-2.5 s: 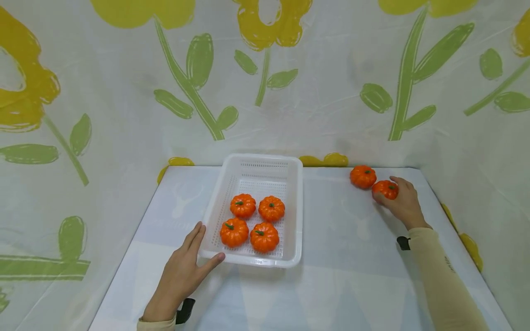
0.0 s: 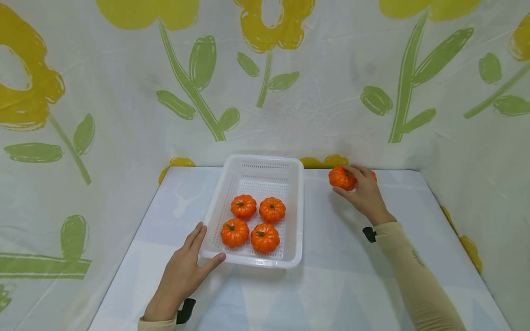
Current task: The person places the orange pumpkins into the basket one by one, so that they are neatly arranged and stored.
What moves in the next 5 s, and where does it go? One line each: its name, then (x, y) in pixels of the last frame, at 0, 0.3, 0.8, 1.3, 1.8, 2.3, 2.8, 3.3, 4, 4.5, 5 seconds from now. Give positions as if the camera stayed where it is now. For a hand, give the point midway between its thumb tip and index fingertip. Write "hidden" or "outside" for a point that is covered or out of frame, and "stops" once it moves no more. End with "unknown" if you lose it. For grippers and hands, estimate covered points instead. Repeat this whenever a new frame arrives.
small orange pumpkin: (342, 178) (331, 174) (313, 166) (293, 162) (271, 159) (257, 159) (253, 176) (253, 183) stops
right hand: (337, 179) (325, 175) (307, 168) (289, 163) (265, 160) (252, 159) (248, 176) (247, 184) (248, 186) (249, 185) (248, 172)

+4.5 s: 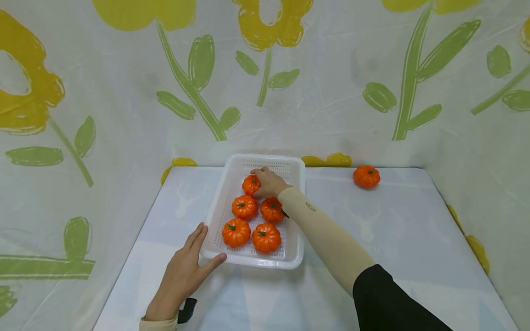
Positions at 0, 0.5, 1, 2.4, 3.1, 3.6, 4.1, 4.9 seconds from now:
right hand: (250, 184) (248, 172) (261, 163) (357, 161) (365, 173) (364, 174) (364, 175) (363, 168)

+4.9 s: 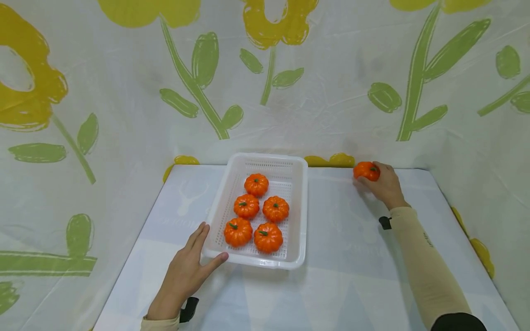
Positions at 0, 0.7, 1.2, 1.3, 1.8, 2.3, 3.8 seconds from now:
small orange pumpkin: (367, 172) (348, 163) (327, 159) (323, 158) (297, 159) (284, 172) (279, 186)
right hand: (366, 169) (346, 162) (325, 159) (320, 159) (293, 160) (279, 174) (275, 189)

